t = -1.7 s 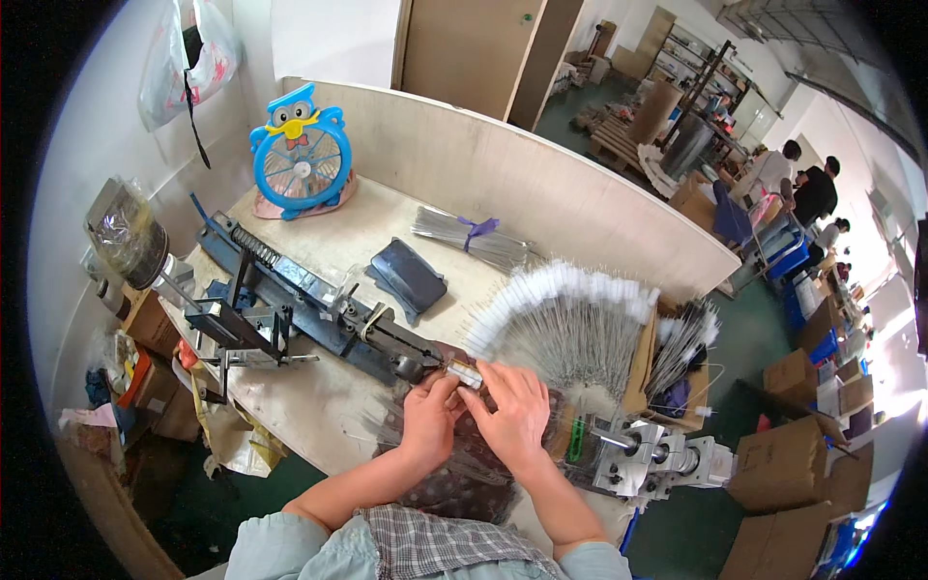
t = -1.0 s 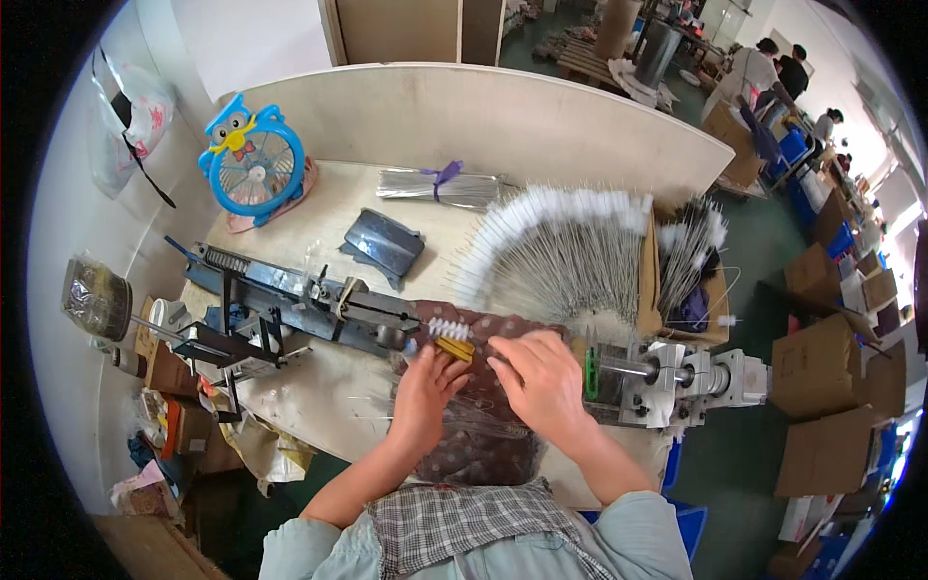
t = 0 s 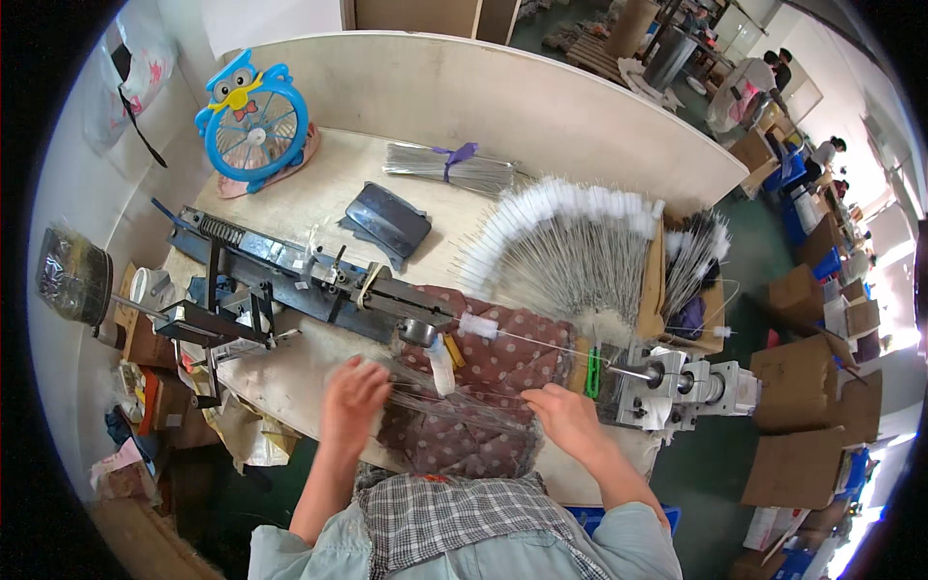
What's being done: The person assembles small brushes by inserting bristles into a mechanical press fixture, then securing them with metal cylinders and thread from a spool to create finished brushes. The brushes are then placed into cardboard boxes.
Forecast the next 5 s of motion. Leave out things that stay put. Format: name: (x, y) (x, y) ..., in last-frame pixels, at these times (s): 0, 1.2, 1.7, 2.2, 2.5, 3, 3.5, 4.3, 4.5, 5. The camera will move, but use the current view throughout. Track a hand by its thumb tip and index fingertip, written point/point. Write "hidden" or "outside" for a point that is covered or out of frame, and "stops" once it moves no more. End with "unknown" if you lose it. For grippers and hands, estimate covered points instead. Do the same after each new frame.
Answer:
pair of brass cylinders: (452, 351) (452, 351) (452, 351) (452, 351) (450, 352) (461, 361) (502, 351) (495, 347) (466, 305) (472, 321)
white-wrapped clamp lever: (441, 367) (441, 367) (351, 339) (437, 364) (422, 356) stops
left hand: (345, 373)/(357, 360) (556, 337)/(560, 323) (357, 340)/(390, 359) (439, 355)/(425, 366) (448, 367)/(437, 361) (276, 349)/(288, 350) (313, 354)/(321, 355) (464, 330)/(472, 333) (453, 325)/(464, 330) (422, 316)/(461, 324)
right hand: (532, 407)/(527, 398) (594, 350)/(597, 343) (440, 322)/(444, 315) (445, 319)/(448, 313) (466, 367)/(467, 352) (458, 370)/(465, 356) (517, 354)/(516, 336) (512, 348)/(513, 335) (478, 314)/(484, 305) (464, 333)/(473, 312)

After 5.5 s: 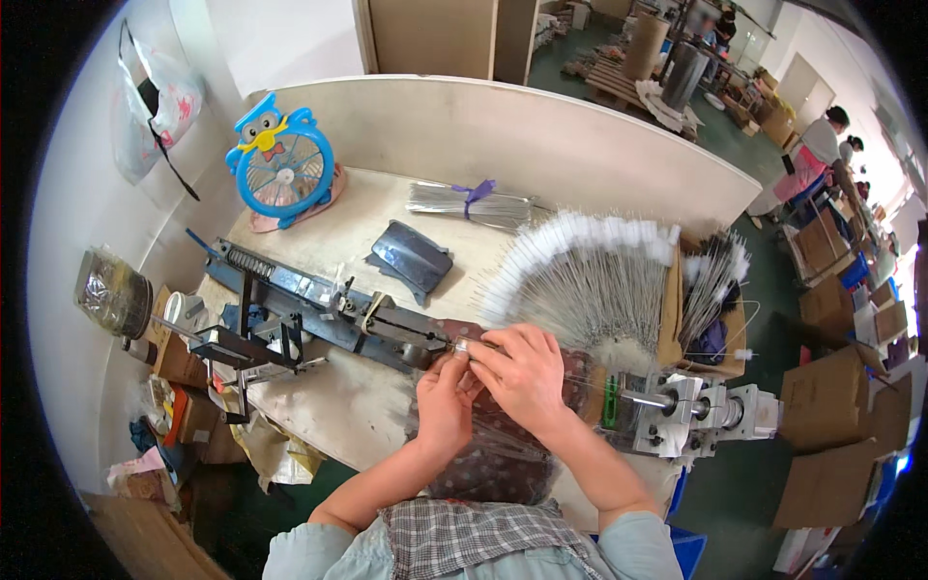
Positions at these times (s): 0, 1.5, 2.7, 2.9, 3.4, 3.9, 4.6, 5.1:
white-wrapped clamp lever: (448, 389) (448, 389) (448, 389) (448, 389) (448, 389) (448, 389) (463, 394) (383, 363)
wire brush with white bristles: (463, 347) (466, 350) (483, 359) stops
black bristle dispenser lever: (242, 397) (242, 397) (242, 397) (242, 397) (242, 397) (225, 384) (246, 396) (246, 396)
left hand: (459, 356)/(467, 355) (471, 355)/(477, 351) (429, 347)/(462, 356) (423, 353)/(468, 351) (402, 388)/(405, 372) (214, 389)/(226, 392) (480, 389)/(488, 391) (463, 426)/(481, 444)
right hand: (480, 363)/(479, 345) (493, 366)/(490, 347) (508, 373)/(512, 358) (512, 381)/(514, 368) (544, 442)/(544, 435) (553, 446)/(556, 442) (603, 450)/(596, 442) (680, 451)/(679, 446)

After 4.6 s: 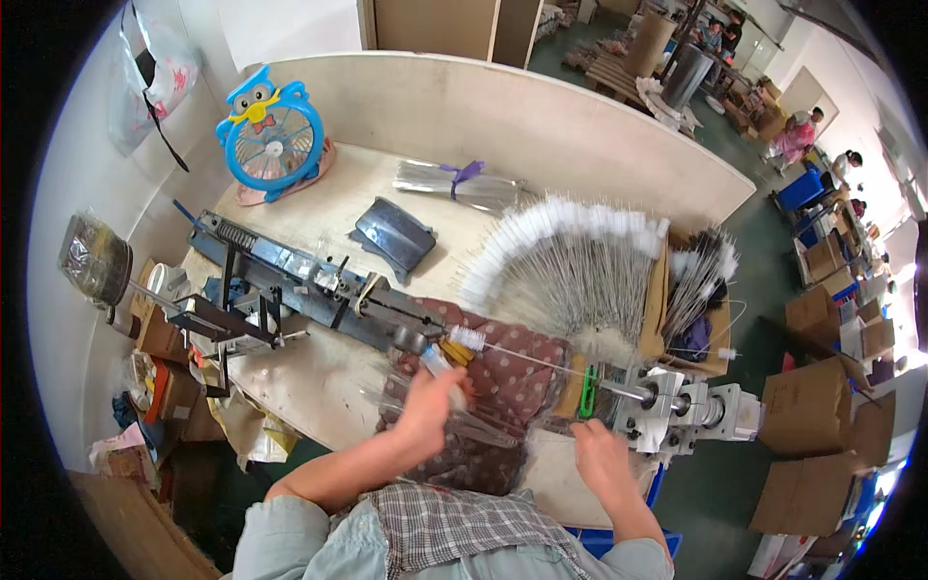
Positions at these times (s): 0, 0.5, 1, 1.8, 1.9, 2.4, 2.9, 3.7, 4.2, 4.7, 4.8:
pair of brass cylinders: (457, 352) (457, 352) (457, 352) (457, 352) (457, 352) (457, 352) (463, 362) (475, 382) (512, 354) (472, 316) (466, 324)
white-wrapped clamp lever: (442, 374) (362, 337) (362, 337) (362, 337) (361, 342) (432, 369) (422, 359) (418, 363) (418, 363) hidden hidden
left hand: (460, 370)/(468, 373) (440, 407)/(458, 426) (524, 347)/(531, 340) (386, 366)/(395, 368) (367, 340)/(384, 354) (441, 366)/(426, 378) (440, 376)/(430, 373) (294, 343)/(302, 347) (482, 350)/(491, 354) (448, 337)/(457, 343) (449, 337)/(459, 344)
right hand: (582, 440)/(576, 432) (661, 446)/(659, 442) (632, 371)/(633, 352) (442, 331)/(445, 326) (441, 329)/(443, 324) (451, 328)/(452, 321) (459, 360)/(460, 342) (492, 385)/(494, 369) (524, 358)/(523, 345) (486, 325)/(490, 316) (475, 328)/(479, 320)

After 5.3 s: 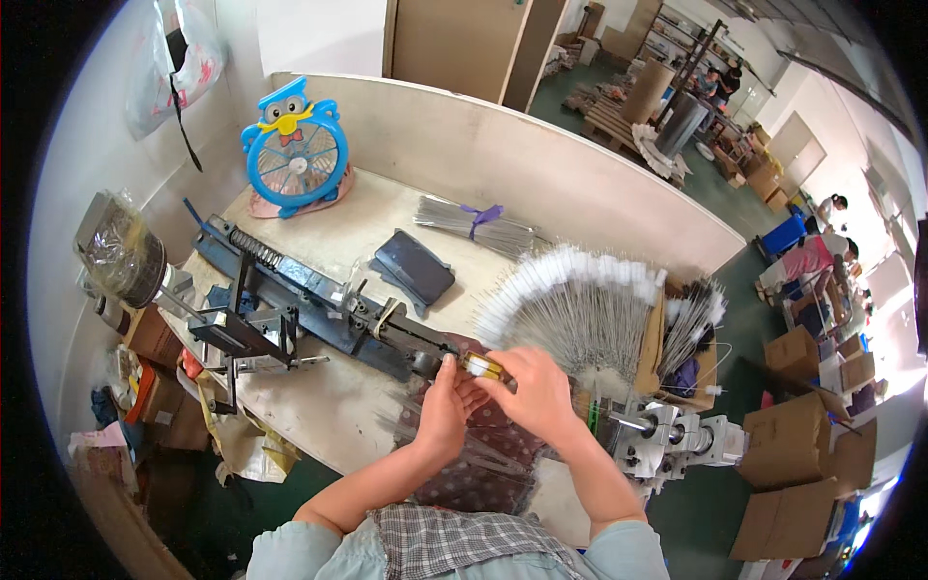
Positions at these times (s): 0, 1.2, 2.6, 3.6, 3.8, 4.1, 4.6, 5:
pair of brass cylinders: (486, 367) (473, 365) (479, 366) (476, 364) (475, 370) (472, 378) stops
wire brush with white bristles: (476, 367) (471, 364) (482, 370) (482, 368) (495, 373) stops
left hand: (450, 358)/(483, 371) (443, 363)/(468, 367) (452, 366)/(472, 366) (462, 365)/(477, 368) (434, 367)/(466, 365) (456, 383)/(468, 375) (210, 379)/(222, 379) (245, 396)/(259, 393)
right hand: (484, 380)/(492, 360) (480, 381)/(482, 356) (479, 377)/(486, 351) (505, 388)/(510, 370) (505, 397)/(509, 383) (525, 401)/(528, 387) (533, 479)/(537, 469) (545, 474)/(539, 464)

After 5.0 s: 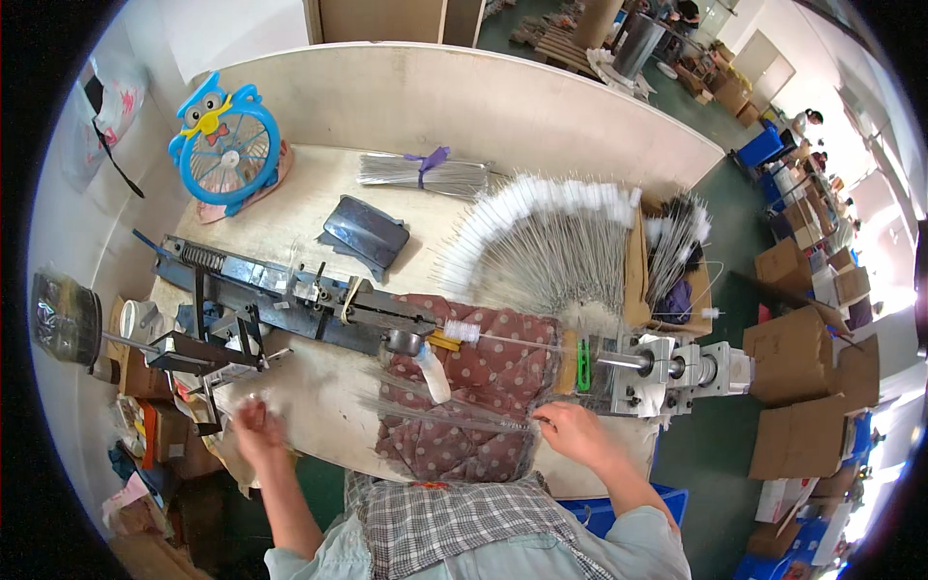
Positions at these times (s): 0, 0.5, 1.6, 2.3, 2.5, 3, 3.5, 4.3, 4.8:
pair of brass cylinders: (442, 341) (442, 341) (442, 341) (442, 341) (442, 341) (442, 341) (447, 362) (494, 336) (475, 319)
white-wrapped clamp lever: (434, 374) (412, 355) (344, 355) (368, 359) (423, 369) (412, 362) stops
left hand: (234, 406)/(247, 399) (418, 352)/(438, 359) (538, 338)/(537, 320) (364, 338)/(392, 350) (425, 366)/(406, 376) (437, 370)/(427, 370) (267, 366)/(284, 369) (474, 346)/(483, 351) (436, 336)/(445, 337)
right hand: (544, 426)/(536, 416) (536, 420)/(529, 405) (573, 352)/(575, 341) (424, 327)/(428, 324) (428, 326)/(432, 322) (464, 372)/(455, 355) (453, 372)/(463, 359) (510, 342)/(508, 325) (485, 328)/(489, 313)

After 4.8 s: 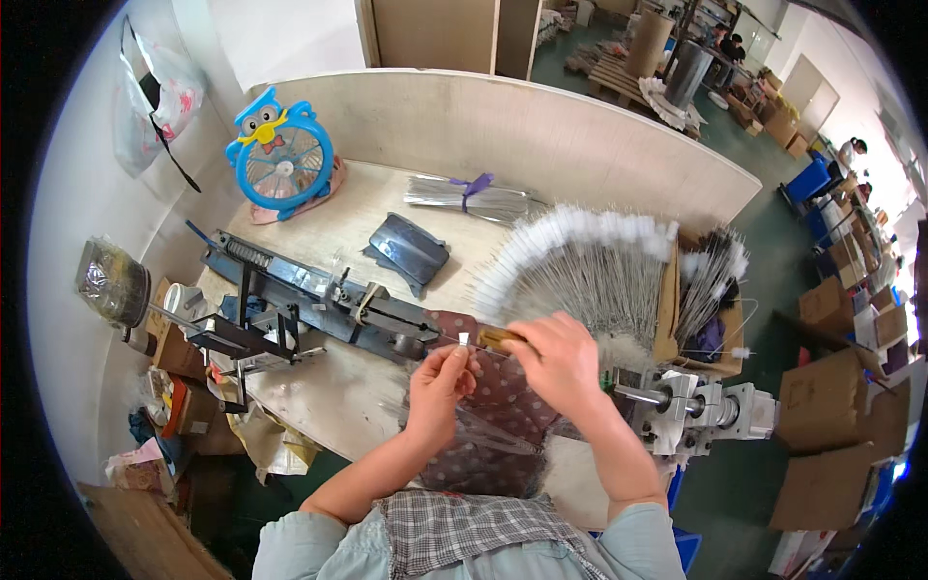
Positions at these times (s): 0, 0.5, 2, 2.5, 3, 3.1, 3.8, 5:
pair of brass cylinders: (497, 338) (480, 348) (471, 339) (473, 340) (474, 337) (474, 338) (481, 362) (467, 359)
white-wrapped clamp lever: (430, 371) (430, 371) (430, 371) (430, 371) (430, 371) (430, 371) (430, 371) (446, 385)
left hand: (460, 351)/(469, 353) (452, 343)/(476, 355) (457, 347)/(466, 343) (461, 348)/(466, 346) (467, 347)/(471, 345) (457, 341)/(468, 344) (441, 374)/(450, 358) (449, 377)/(451, 373)
right hand: (506, 347)/(512, 334) (484, 342)/(487, 335) (485, 360)/(484, 339) (482, 359)/(485, 335) (488, 360)/(490, 339) (492, 359)/(495, 338) (521, 410)/(528, 392) (552, 436)/(548, 428)

